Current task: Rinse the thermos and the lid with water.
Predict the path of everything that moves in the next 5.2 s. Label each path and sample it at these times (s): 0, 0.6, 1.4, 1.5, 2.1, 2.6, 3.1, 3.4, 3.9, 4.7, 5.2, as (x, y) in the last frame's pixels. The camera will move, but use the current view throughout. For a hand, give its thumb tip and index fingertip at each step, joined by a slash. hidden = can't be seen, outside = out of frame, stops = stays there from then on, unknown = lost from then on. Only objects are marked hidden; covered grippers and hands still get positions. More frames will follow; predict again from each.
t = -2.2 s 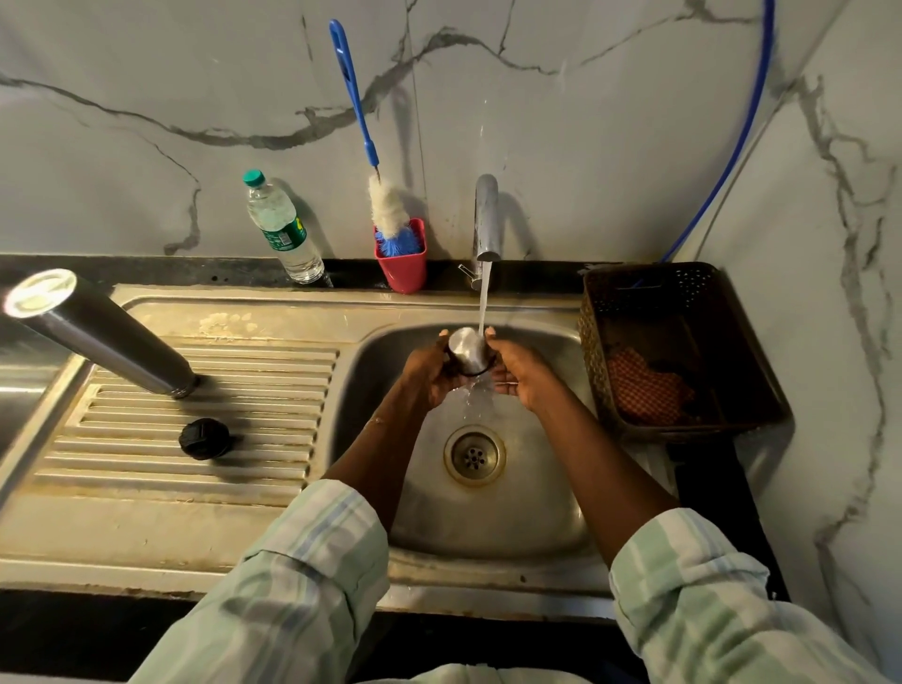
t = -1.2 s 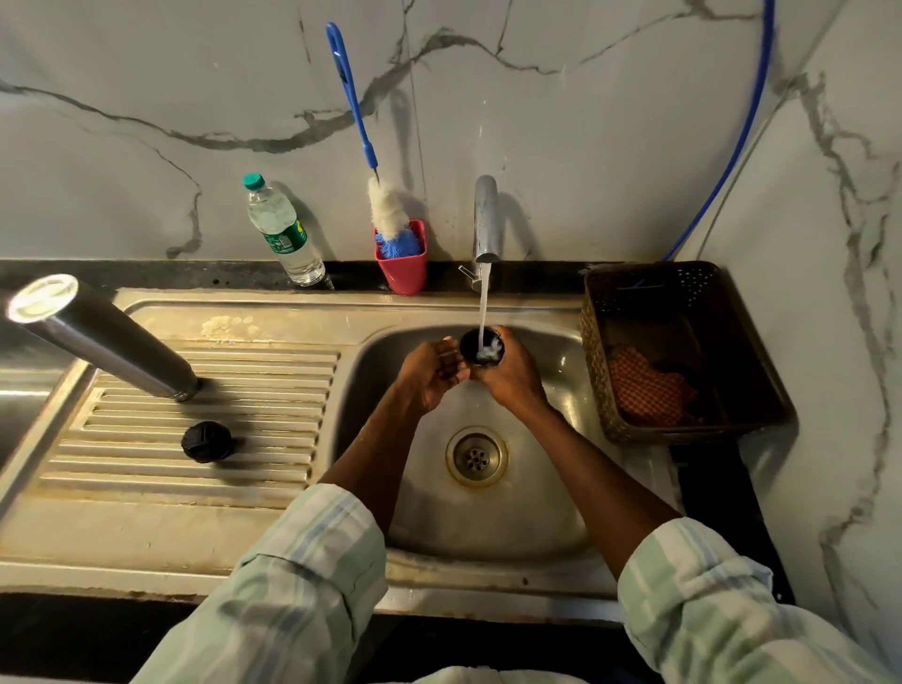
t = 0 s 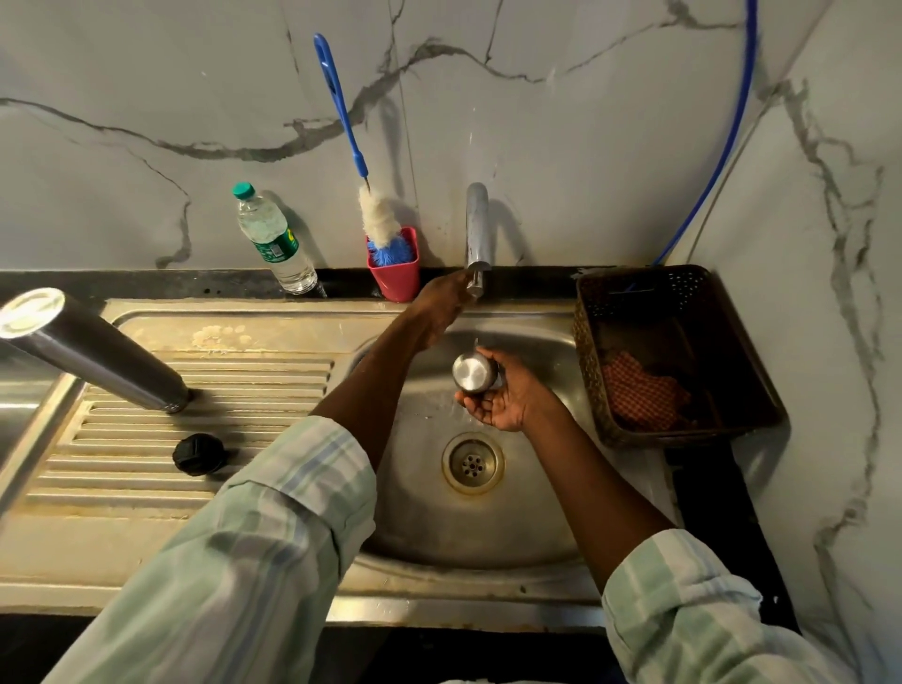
steel thermos lid: (475, 372) (485, 381) (480, 398) (472, 367) (272, 405) (221, 403) (226, 393) stops
black thermos stopper: (200, 454) (200, 454) (200, 454) (200, 454) (200, 454) (200, 454) (205, 452) (285, 422) (491, 358) (488, 316) (474, 335)
left hand: (467, 279)/(483, 281) (441, 402)/(448, 403) (431, 423)/(430, 398) (422, 421)/(423, 395) (203, 415)/(208, 392) (132, 424)/(141, 414) (144, 430)/(155, 425) (198, 420)/(204, 417) (433, 353)/(435, 359) (464, 275)/(465, 278) (457, 310)/(467, 317)
right hand: (474, 352)/(460, 384) (464, 400)/(499, 372) (470, 414)/(496, 377) (461, 402)/(494, 359) (260, 421)/(283, 397) (222, 418)/(216, 385) (191, 480)/(185, 433) (271, 444)/(274, 398) (465, 377)/(488, 344) (473, 330)/(490, 290) (461, 352)/(484, 325)

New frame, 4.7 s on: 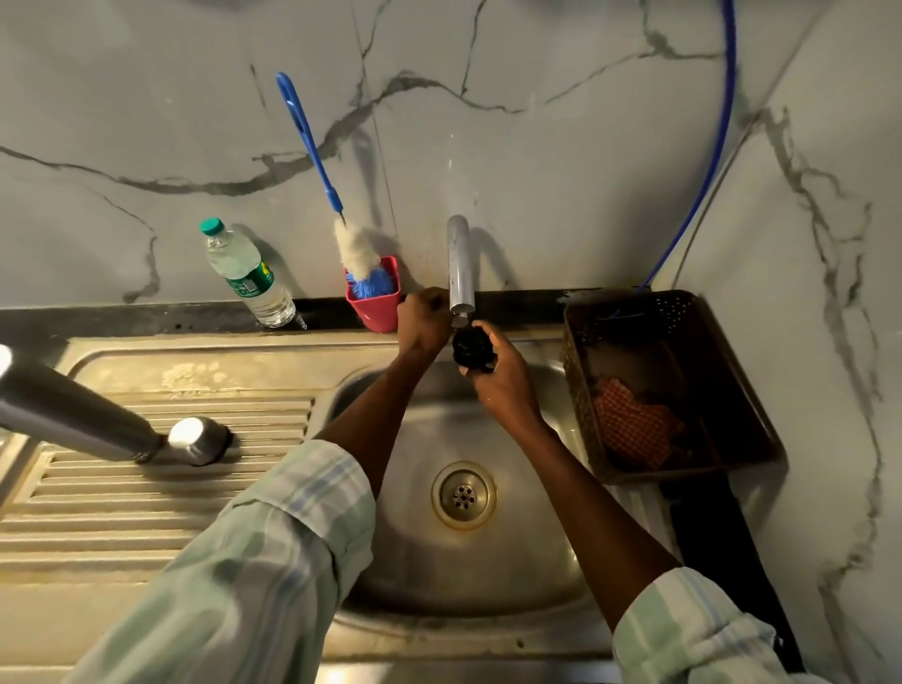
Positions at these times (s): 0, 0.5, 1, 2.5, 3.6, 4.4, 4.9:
black thermos stopper: (474, 348) (460, 368) (458, 395) (452, 388) (485, 380) (468, 377) (472, 383)
left hand: (447, 307)/(448, 310) (440, 343)/(452, 349) (438, 387)/(456, 384) (434, 380)/(444, 379) (465, 390)/(480, 379) (441, 388)/(451, 383) (448, 330)/(471, 312)
right hand: (458, 366)/(475, 323) (446, 388)/(470, 358) (469, 409)/(476, 382) (458, 400)/(455, 378) (486, 376)/(495, 356) (451, 397)/(472, 365) (455, 393)/(461, 378)

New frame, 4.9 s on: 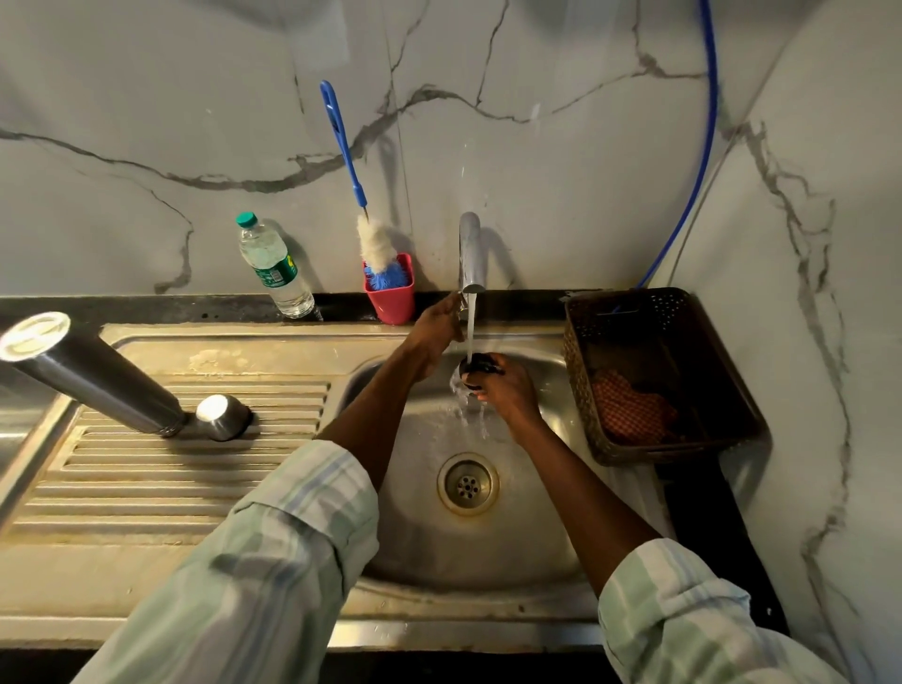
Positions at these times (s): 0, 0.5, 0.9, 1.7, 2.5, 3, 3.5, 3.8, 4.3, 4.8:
black thermos stopper: (479, 369) (478, 379) (487, 391) (493, 427) (491, 434) (491, 404) (326, 438) (232, 459) (215, 470) (210, 474)
left hand: (458, 319)/(480, 302) (445, 351)/(454, 323) (446, 409)/(457, 395) (439, 432)/(448, 415) (441, 448)/(442, 417) (412, 456)/(417, 423) (247, 470)/(256, 447) (168, 489)/(180, 463) (137, 493)/(152, 467) (70, 455)/(39, 423)
right hand: (464, 376)/(469, 364) (464, 384)/(477, 369) (470, 414)/(487, 376) (482, 448)/(500, 415) (484, 439)/(503, 412) (468, 422)/(504, 401) (289, 464)/(315, 430) (192, 487)/(224, 440) (163, 493)/(222, 444) (152, 419)/(178, 384)

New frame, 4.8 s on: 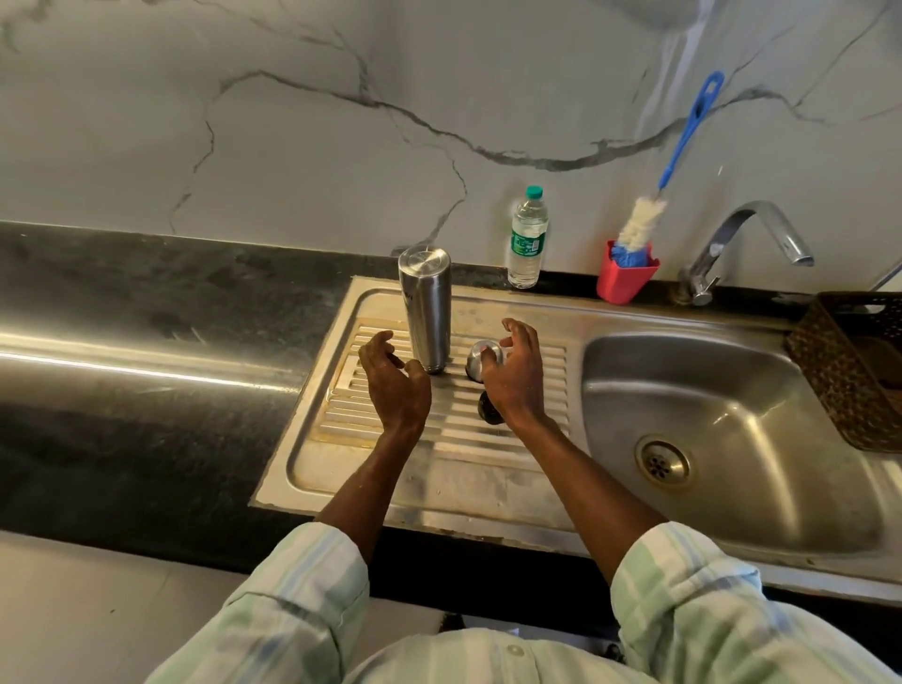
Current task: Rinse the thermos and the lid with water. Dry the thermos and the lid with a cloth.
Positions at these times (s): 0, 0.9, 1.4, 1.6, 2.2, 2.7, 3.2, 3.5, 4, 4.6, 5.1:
steel thermos: (427, 309) (427, 309) (427, 309) (427, 309) (427, 309) (427, 309) (427, 309) (427, 309) (428, 302) (593, 348) (683, 370)
red checkered cloth: (888, 367) (888, 367) (888, 367) (880, 392) (877, 386) outside (669, 346) (551, 322) (517, 309) (666, 295) (700, 338)
left hand: (411, 368)/(393, 337) (749, 417)/(756, 384) (884, 385)/(866, 372) (880, 380)/(866, 372) (891, 381)/(870, 385) (823, 366)/(822, 362) (575, 354)/(570, 349) (412, 359)/(416, 368) (423, 298)/(446, 343) (591, 303)/(601, 333) (673, 338)/(683, 347)
right hand: (486, 346)/(503, 320) (848, 403)/(844, 385) outside (888, 394)/(883, 381) (860, 372)/(865, 374) outside (690, 335)/(647, 320) (560, 314)/(540, 305) (526, 308)/(516, 301) (655, 299)/(655, 279) (694, 366)/(692, 324)

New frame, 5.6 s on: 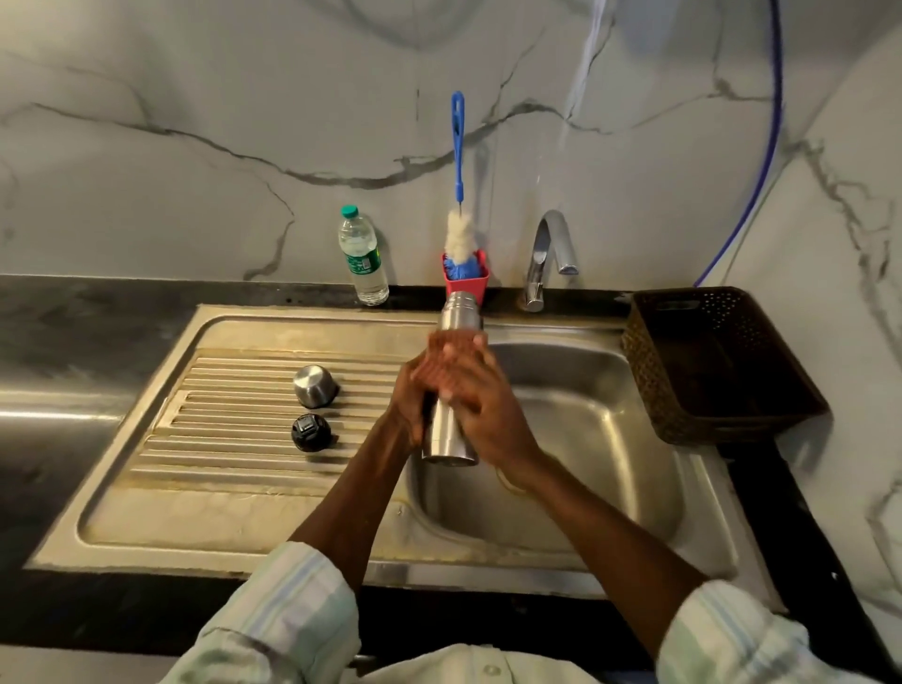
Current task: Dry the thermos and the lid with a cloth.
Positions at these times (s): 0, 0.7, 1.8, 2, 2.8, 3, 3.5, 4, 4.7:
steel thermos: (454, 381) (457, 381) (459, 377) (442, 365) (469, 387) (500, 405) (469, 398) (442, 373) (442, 383)
red checkered cloth: (450, 360) (459, 295) (462, 292) (436, 365) (476, 356) (499, 319) (470, 347) (438, 391) (435, 379)
left hand: (446, 344)/(470, 359) (442, 346)/(475, 366) (449, 334)/(478, 360) (442, 336)/(466, 355) (460, 358)/(477, 368) (482, 379)/(503, 382) (462, 362)/(476, 370) (424, 333)/(446, 357) (437, 348)/(463, 367)
right hand: (445, 389)/(447, 348) (458, 315)/(457, 287) (462, 314)/(465, 289) (433, 401)/(434, 355) (475, 387)/(476, 347) (504, 342)/(502, 315) (472, 372)/(471, 336) (438, 420)/(443, 374) (435, 404)/(441, 363)

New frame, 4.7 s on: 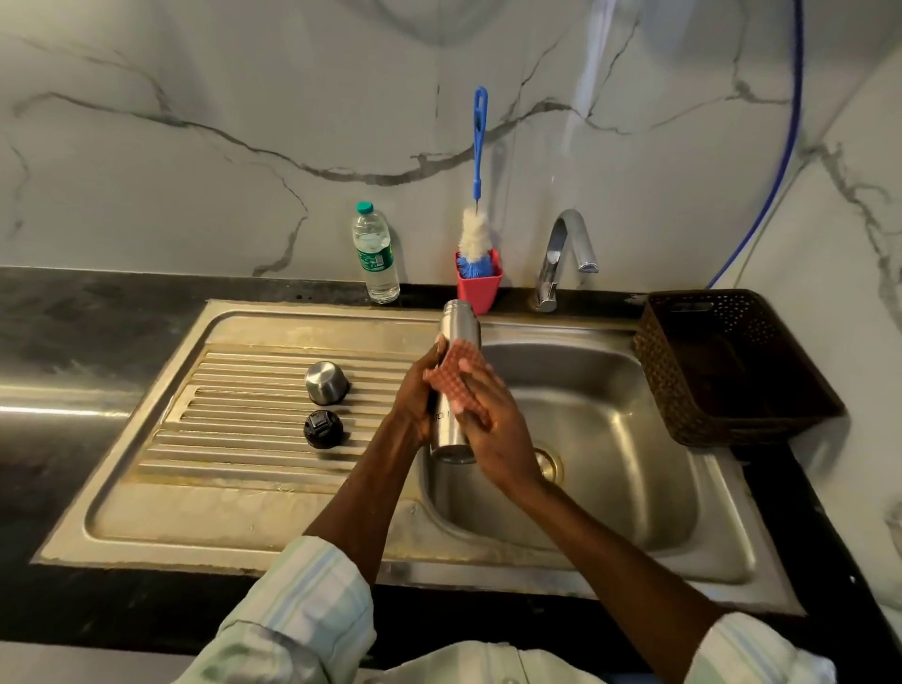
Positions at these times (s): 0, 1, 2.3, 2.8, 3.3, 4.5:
steel thermos: (455, 381) (455, 375) (449, 373) (467, 366) (481, 369) (486, 356)
red checkered cloth: (454, 375) (450, 340) (445, 372) (466, 322) (478, 292) (484, 284)
left hand: (453, 345)/(478, 364) (445, 321)/(476, 341) (428, 340)/(458, 358) (455, 320)/(476, 339) (465, 320)/(488, 342) (482, 314)/(495, 337)
right hand: (453, 401)/(460, 359) (448, 369)/(450, 328) (440, 403)/(445, 358) (466, 349)/(469, 309) (476, 313)/(477, 290) (482, 298)/(484, 273)

